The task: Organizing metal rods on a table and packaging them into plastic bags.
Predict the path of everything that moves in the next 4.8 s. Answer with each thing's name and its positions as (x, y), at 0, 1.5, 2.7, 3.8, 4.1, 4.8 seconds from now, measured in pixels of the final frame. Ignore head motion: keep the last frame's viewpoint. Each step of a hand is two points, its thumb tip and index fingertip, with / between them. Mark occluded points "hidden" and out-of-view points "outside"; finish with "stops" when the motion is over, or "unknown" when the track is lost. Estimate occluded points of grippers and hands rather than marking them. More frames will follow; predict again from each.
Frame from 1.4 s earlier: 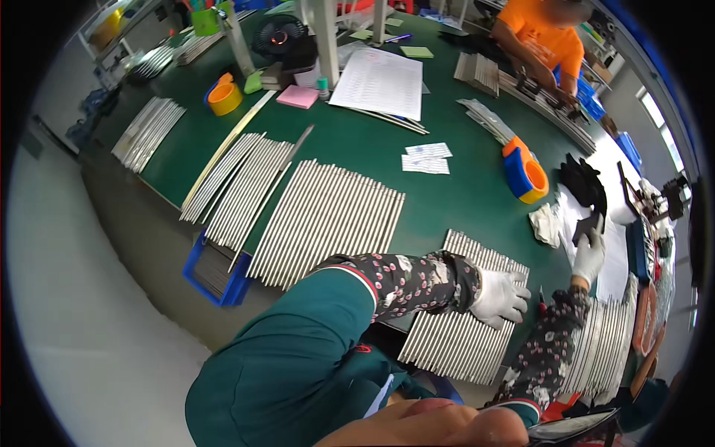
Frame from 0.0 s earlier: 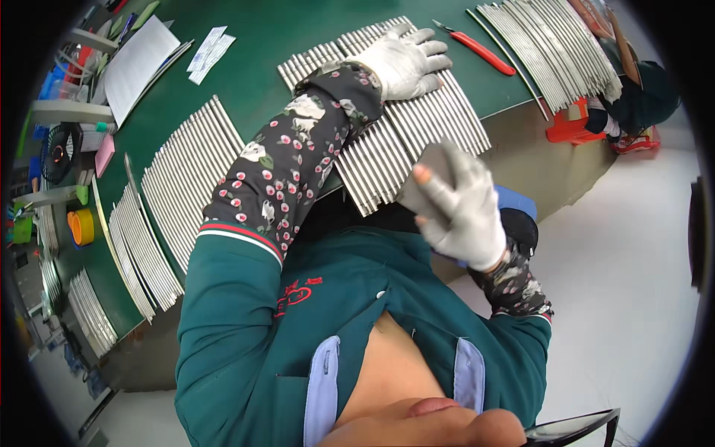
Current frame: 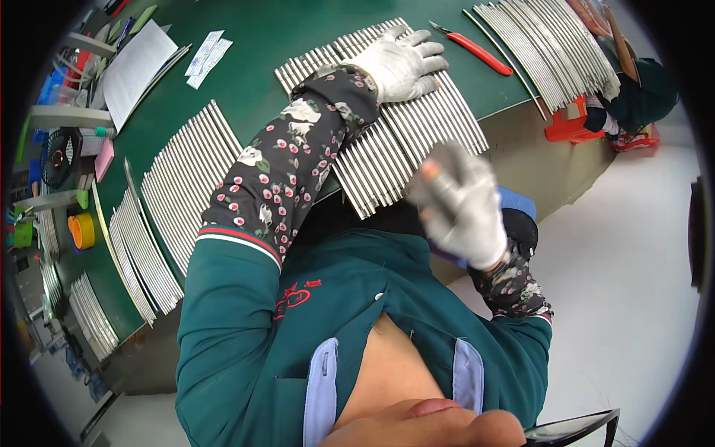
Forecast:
bunch of metal rods: (380, 118) (372, 113) (375, 116) (373, 107) (370, 108) (270, 6)
gray sanding block: (438, 179) (488, 41) stops
left hand: (433, 81)/(443, 59) (421, 76)/(432, 53) (428, 76)/(443, 54) (350, 178)/(417, 154) (400, 172)/(426, 169) outside
right hand: (463, 168)/(471, 129) (608, 403)/(617, 379) (483, 136)/(480, 131) (435, 154)/(412, 153) (410, 214)/(389, 210) (294, 84)/(300, 41)

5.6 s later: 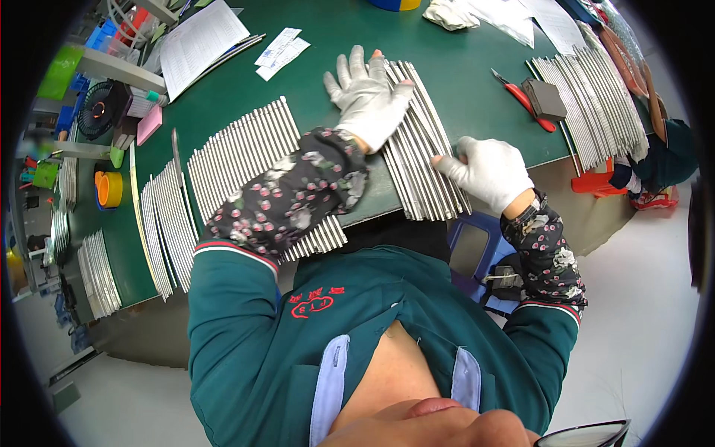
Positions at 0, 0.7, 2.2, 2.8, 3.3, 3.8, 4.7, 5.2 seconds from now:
red-handled cutters: (522, 99) (522, 99) (522, 99) (522, 99) (522, 99) (522, 99) (522, 99) (485, 78)
left hand: (409, 84)/(372, 53) (462, 147)/(482, 109) (479, 111)/(489, 83) (435, 85)/(437, 56) (433, 91)/(438, 60) (384, 97)/(386, 62) (393, 91)/(397, 60) (397, 117)/(394, 77)
right hand: (435, 161)/(468, 163) (498, 138)/(490, 123) (494, 217)/(491, 222) (494, 211)/(490, 214) (474, 226)/(472, 226) (463, 227)/(462, 225) (495, 159)/(494, 151) (492, 76)/(482, 68)

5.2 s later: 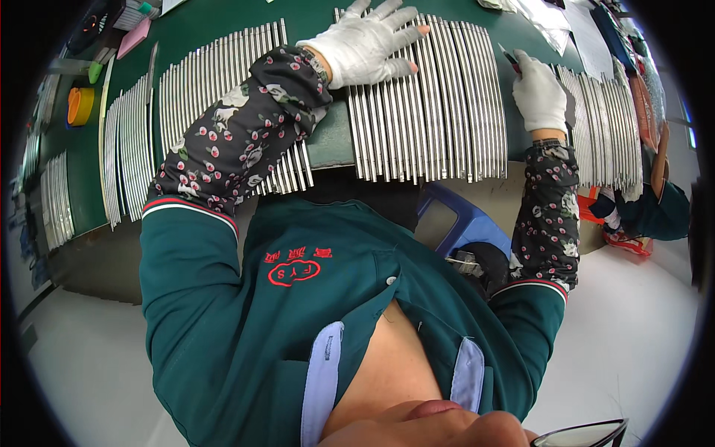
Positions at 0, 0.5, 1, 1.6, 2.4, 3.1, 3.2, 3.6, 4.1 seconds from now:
red-handled cutters: (516, 67) (481, 160) (460, 175) (456, 173) (455, 174) hidden hidden hidden hidden
left hand: (411, 69)/(421, 29) (408, 82)/(418, 41) (409, 82)/(420, 41) (409, 81)/(419, 39) (407, 80)/(419, 39) (399, 80)/(409, 38) unknown
right hand: (524, 68)/(516, 56) (493, 173)/(477, 148) (476, 187)/(457, 169) (472, 185)/(452, 165) (470, 183)/(444, 164) (460, 194)/(434, 163) (457, 195)/(432, 162) (455, 194)/(427, 161) (452, 203)/(430, 163)

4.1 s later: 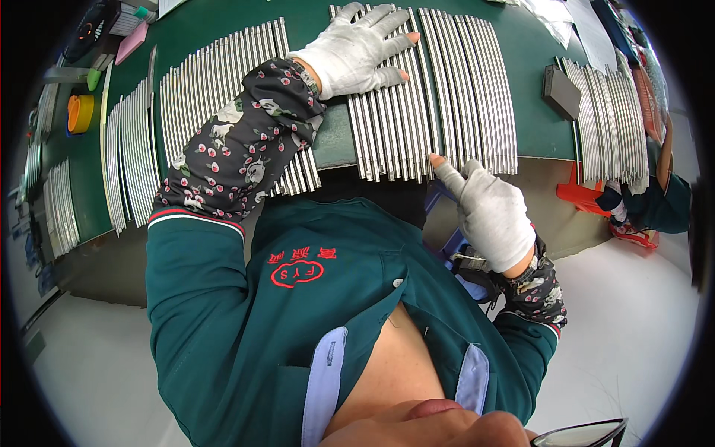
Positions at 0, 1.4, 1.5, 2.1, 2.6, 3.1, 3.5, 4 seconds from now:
red-handled cutters: hidden (465, 182) (456, 172) (432, 163) (447, 167) (468, 187) (451, 214) (435, 206)
right hand: (464, 199)/(441, 159) (450, 178)/(448, 164) (443, 171)/(441, 163) (430, 167)/(430, 153) (435, 169)/(436, 158) (452, 183)/(448, 178) (443, 216)/(433, 204) (425, 209)/(410, 186)

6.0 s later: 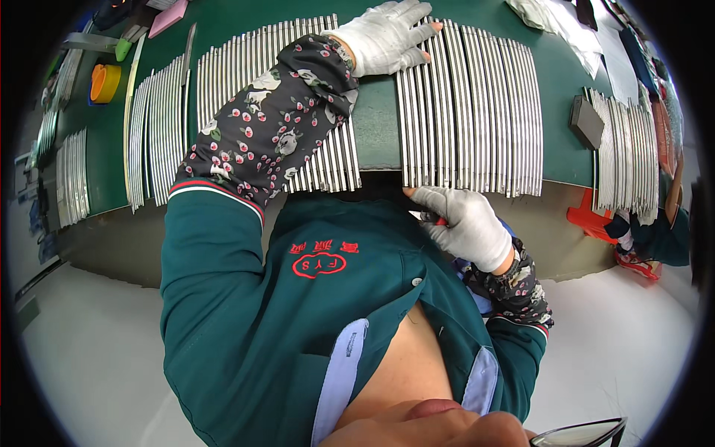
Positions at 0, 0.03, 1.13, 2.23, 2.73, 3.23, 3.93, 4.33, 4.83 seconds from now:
bunch of metal rods: (467, 106) (467, 106) (491, 103) (503, 118) (507, 120) (504, 120) (507, 119) (505, 118) (503, 115)
red-handled cutters: (437, 220) (436, 220) (465, 217) (505, 220) (506, 226) (520, 230) (530, 221) (589, 183) (563, 79)
left hand: (420, 54)/(433, 24) (419, 55)/(432, 25) (463, 102)/(505, 76) (501, 152)/(535, 119) (511, 154)/(544, 123) (544, 141)/(568, 123) (553, 141)/(574, 124) stops
right hand: (425, 218)/(412, 192) (424, 218)/(411, 192) (470, 220)/(460, 196) (516, 221)/(510, 202) (521, 226)/(516, 208) (535, 228)/(532, 210) (539, 214)/(540, 205) (593, 179)/(602, 166) (591, 76)/(599, 58)

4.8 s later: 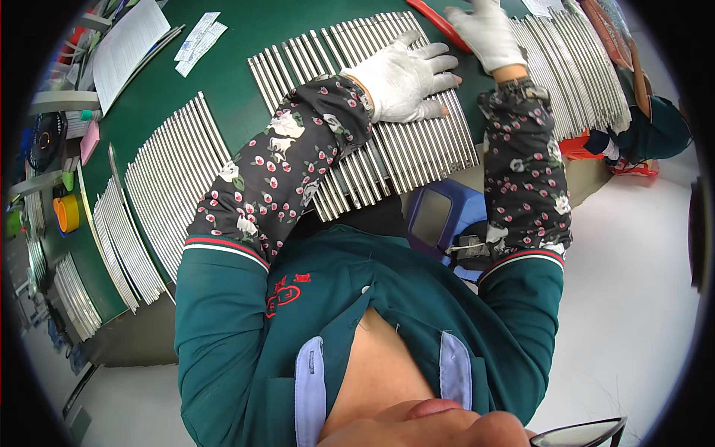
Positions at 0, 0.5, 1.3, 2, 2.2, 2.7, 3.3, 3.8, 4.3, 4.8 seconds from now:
bunch of metal rods: (369, 112) (370, 112) (386, 116) (379, 116) (377, 113) (375, 115) stops
gray sanding block: (498, 60) (493, 64) (534, 182) (504, 170) (440, 183) (482, 181) (447, 193) (507, 191) (417, 200) (424, 197)
left hand: (440, 107)/(455, 73) (446, 104)/(456, 72) (461, 109)/(470, 81) (458, 104)/(468, 76) (457, 103)/(468, 74) (455, 106)/(463, 77) (452, 107)/(461, 78) (453, 110)/(462, 78) (429, 142)/(458, 115) (432, 142)/(456, 113)
right hand: (454, 8)/outside (493, 69)/(505, 37) (505, 191)/(520, 166) (491, 185)/(511, 159) (465, 191)/(481, 161) (484, 188)/(503, 160) (470, 198)/(492, 167) (490, 197)/(518, 175) (429, 213)/(440, 180) (425, 213)/(428, 181)

